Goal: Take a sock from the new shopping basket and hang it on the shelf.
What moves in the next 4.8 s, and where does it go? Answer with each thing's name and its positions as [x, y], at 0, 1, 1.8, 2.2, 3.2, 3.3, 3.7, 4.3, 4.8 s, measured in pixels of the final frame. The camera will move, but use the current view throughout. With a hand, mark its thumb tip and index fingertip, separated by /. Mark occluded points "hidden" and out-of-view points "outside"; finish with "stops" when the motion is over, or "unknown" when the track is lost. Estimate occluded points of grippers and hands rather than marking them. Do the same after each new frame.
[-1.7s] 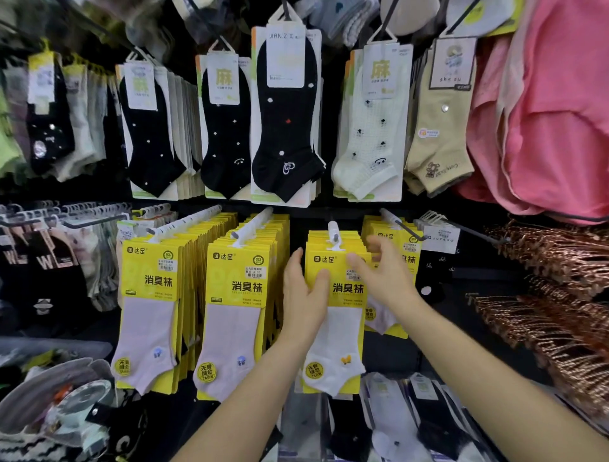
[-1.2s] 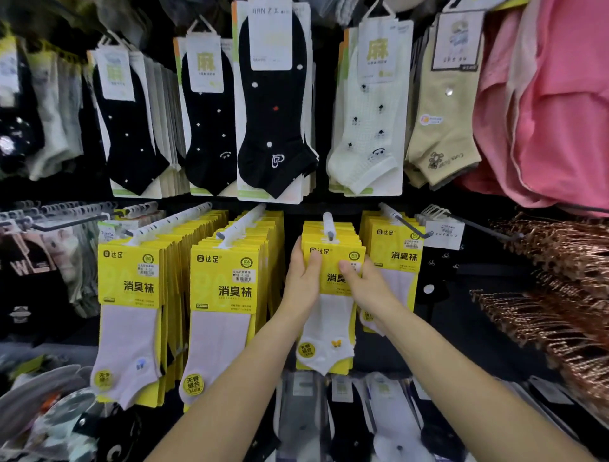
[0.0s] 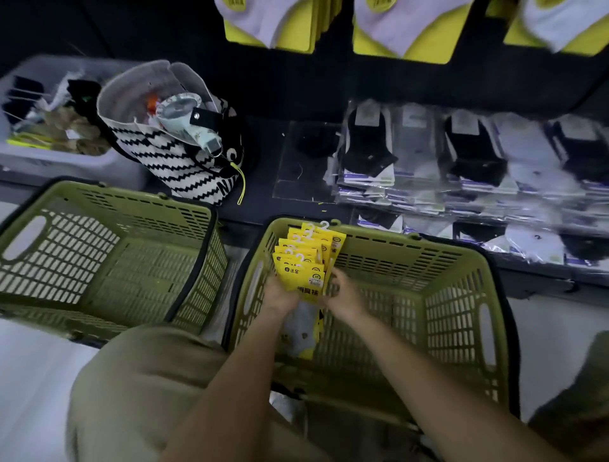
grey socks on yellow card: [300, 307] [306, 317] [371, 334] [426, 278] outside outside outside outside hidden
left hand: [304, 292]/[290, 273] [319, 301]/[278, 265] [363, 332]/[349, 303] [421, 248]/[408, 226] outside outside outside outside outside
right hand: [315, 298]/[327, 270] [318, 299]/[324, 287] [377, 329]/[382, 306] [432, 236]/[441, 221] outside outside outside unknown

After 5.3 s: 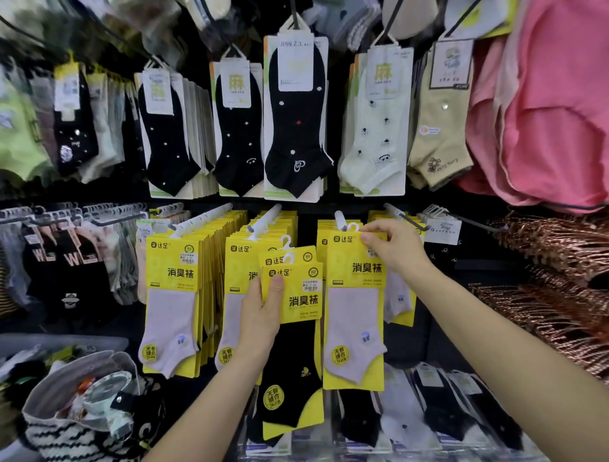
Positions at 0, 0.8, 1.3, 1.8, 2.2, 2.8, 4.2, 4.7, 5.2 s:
lilac socks on yellow card: [354, 310] [362, 320] hidden hidden hidden hidden hidden hidden hidden
black socks on yellow card: [292, 348] [324, 342] [348, 312] [343, 305] [367, 337] hidden hidden hidden hidden
black socks on yellow card: hidden hidden [288, 345] [280, 345] [326, 342] [351, 306] hidden hidden hidden
grey socks on yellow card: hidden hidden hidden hidden hidden [284, 322] [338, 319] [346, 308] [343, 302]
left hand: [276, 272]/[281, 270] [303, 266]/[309, 268] [263, 274]/[272, 277] [263, 272]/[272, 274] [317, 264]/[316, 266] [256, 267]/[264, 282] [327, 268]/[316, 255] [340, 266]/[328, 243] [342, 274]/[330, 258]
right hand: [359, 233]/[355, 231] [328, 257]/[340, 252] [358, 234]/[358, 234] [351, 236]/[356, 233] [339, 250]/[348, 254] [354, 221]/[356, 230] [348, 233]/[350, 237] [352, 270]/[353, 249] [344, 280]/[354, 258]

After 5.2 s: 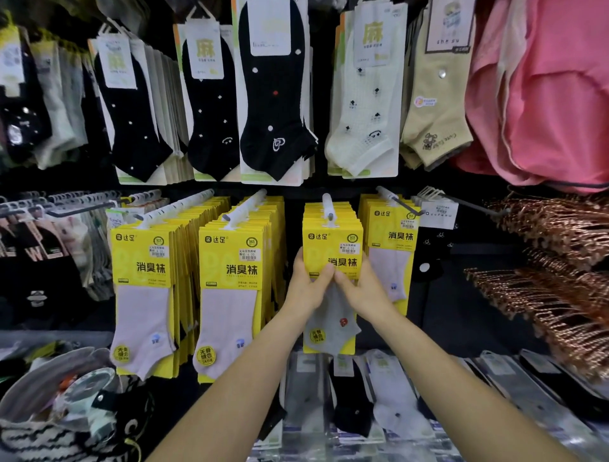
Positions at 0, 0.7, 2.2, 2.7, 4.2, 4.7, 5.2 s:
grey socks on yellow card: [331, 293] [328, 308] [328, 308] [328, 308] hidden hidden hidden
black socks on yellow card: hidden outside outside outside [330, 298] [338, 322] hidden
white socks on yellow card: hidden hidden hidden hidden [257, 343] [290, 339] [326, 309]
left hand: [330, 263]/[317, 246] outside outside outside/[260, 446] [231, 281]/[245, 277] [279, 274]/[282, 272] [294, 249]/[296, 270]
right hand: [332, 269]/[344, 245] outside outside outside/[299, 438] [335, 206]/[337, 217] [311, 231]/[313, 239] [345, 201]/[346, 215]

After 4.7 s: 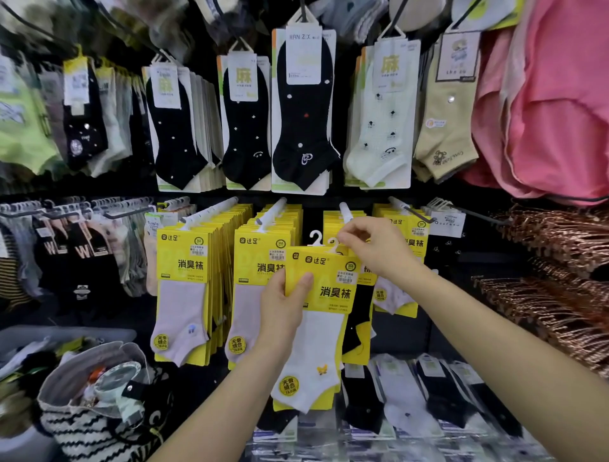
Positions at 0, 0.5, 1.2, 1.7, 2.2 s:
white socks on yellow card: [316, 329] [347, 304] [358, 303] hidden hidden
white socks on yellow card: hidden [313, 304] [311, 327] [348, 304] [348, 301]
left hand: [307, 272]/[309, 270] [319, 250]/[321, 269] [300, 265]/[298, 290] [330, 248]/[329, 246] [342, 255]/[338, 234]
right hand: [335, 235]/[337, 242] [364, 210]/[365, 222] [351, 214]/[352, 224] [359, 215]/[364, 227] [356, 251]/[356, 239]

